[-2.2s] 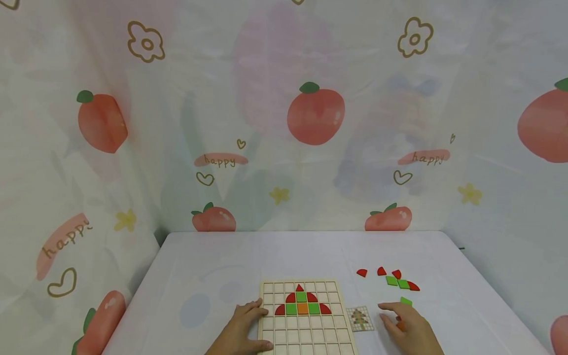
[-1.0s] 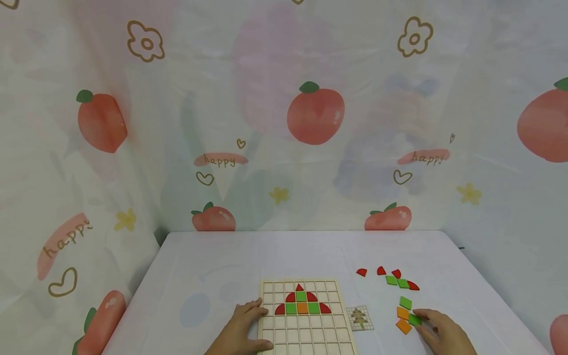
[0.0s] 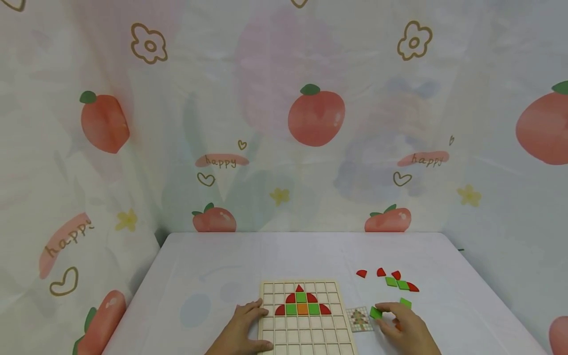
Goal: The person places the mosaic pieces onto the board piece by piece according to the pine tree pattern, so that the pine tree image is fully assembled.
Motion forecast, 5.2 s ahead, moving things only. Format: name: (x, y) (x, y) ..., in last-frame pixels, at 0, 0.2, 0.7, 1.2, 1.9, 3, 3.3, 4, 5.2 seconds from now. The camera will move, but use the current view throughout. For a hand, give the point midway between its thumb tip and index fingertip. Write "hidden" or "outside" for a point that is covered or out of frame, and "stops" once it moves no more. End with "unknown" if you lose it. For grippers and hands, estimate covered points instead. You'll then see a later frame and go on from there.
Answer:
green square tile: (376, 314) (363, 313) (336, 319) (315, 323) (303, 322) stops
right hand: (383, 314) (370, 314) (343, 319) (322, 324) (311, 326) (355, 296) (363, 287) (372, 274) (370, 285)

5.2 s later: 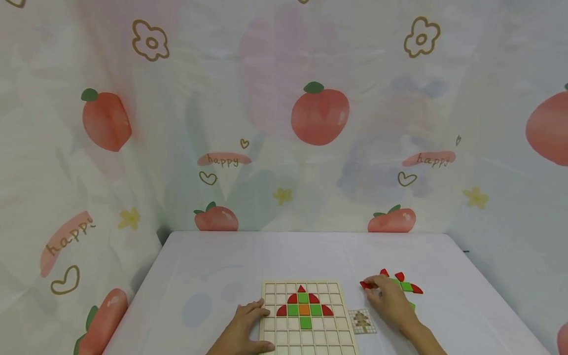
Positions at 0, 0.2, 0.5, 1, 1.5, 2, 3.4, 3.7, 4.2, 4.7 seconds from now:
red quarter-circle tile: (366, 285) (361, 287) (354, 294) (342, 303) (325, 318) (316, 323) stops
right hand: (373, 286) (369, 289) (362, 296) (349, 306) (332, 322) (322, 326) (392, 302) (409, 296) (423, 290) (426, 289)

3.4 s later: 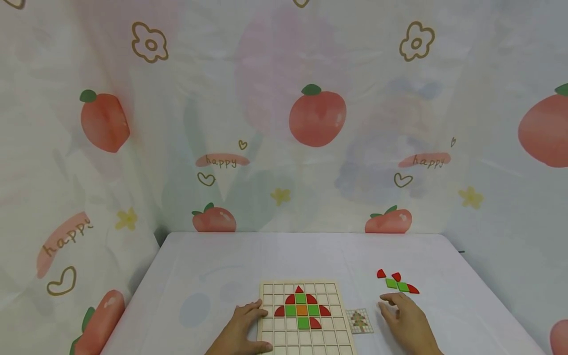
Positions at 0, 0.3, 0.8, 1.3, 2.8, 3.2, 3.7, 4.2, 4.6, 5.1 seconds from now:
red quarter-circle tile: (413, 289) (413, 289) (413, 289) (413, 288) (375, 298) (358, 299) (333, 307) (305, 319) (292, 324) (291, 324)
right hand: (389, 301) (405, 295) (419, 290) (422, 288) (383, 299) (367, 299) (342, 306) (312, 320) (301, 324) (301, 324)

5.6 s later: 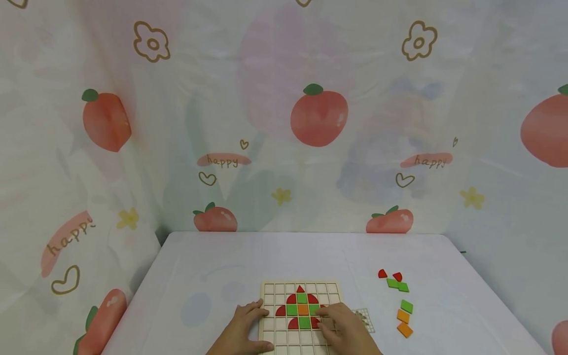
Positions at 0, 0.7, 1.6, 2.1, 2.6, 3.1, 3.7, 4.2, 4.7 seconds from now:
orange square tile: (405, 329) hidden (405, 329) (404, 328) (402, 328) (385, 323) (356, 325) (333, 330) (312, 338)
right hand: (325, 318) (369, 314) (410, 330) (413, 330) (411, 329) (394, 324) (365, 326) (342, 333) (321, 341)

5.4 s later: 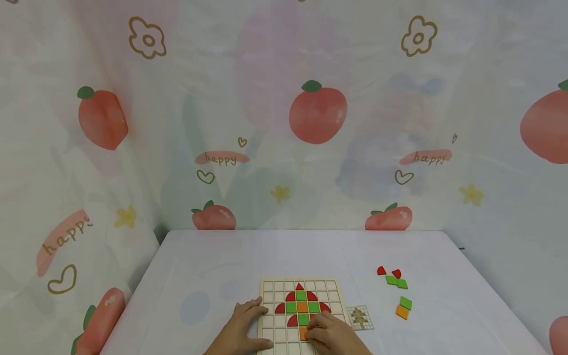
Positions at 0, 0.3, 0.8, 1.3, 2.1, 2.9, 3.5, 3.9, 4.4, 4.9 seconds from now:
green square tile: (406, 303) (406, 303) (406, 303) (406, 303) (405, 303) (404, 302) (403, 303) (389, 308) (372, 310) (352, 319)
right hand: (315, 340) (323, 336) (353, 329) (377, 321) (409, 308) (414, 305) (413, 308) (400, 310) (382, 313) (362, 321)

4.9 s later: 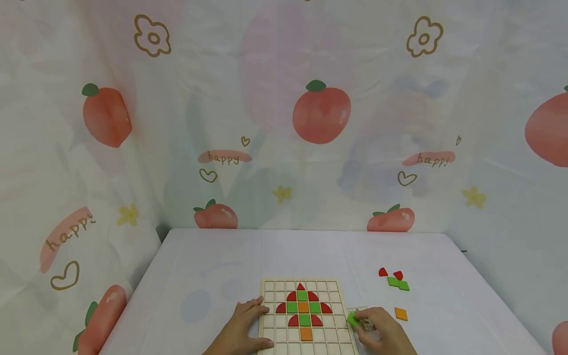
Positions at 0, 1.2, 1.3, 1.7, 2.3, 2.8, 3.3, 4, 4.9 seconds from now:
green square tile: (353, 319) (317, 334) stops
green square tile: (404, 286) (404, 286) (404, 286) (404, 286) (404, 286) (404, 286) (404, 286) (404, 286) (394, 294)
right hand: (363, 322) (326, 342) (327, 340) (345, 327) (377, 311) (399, 301) (409, 292) (411, 284) (402, 294)

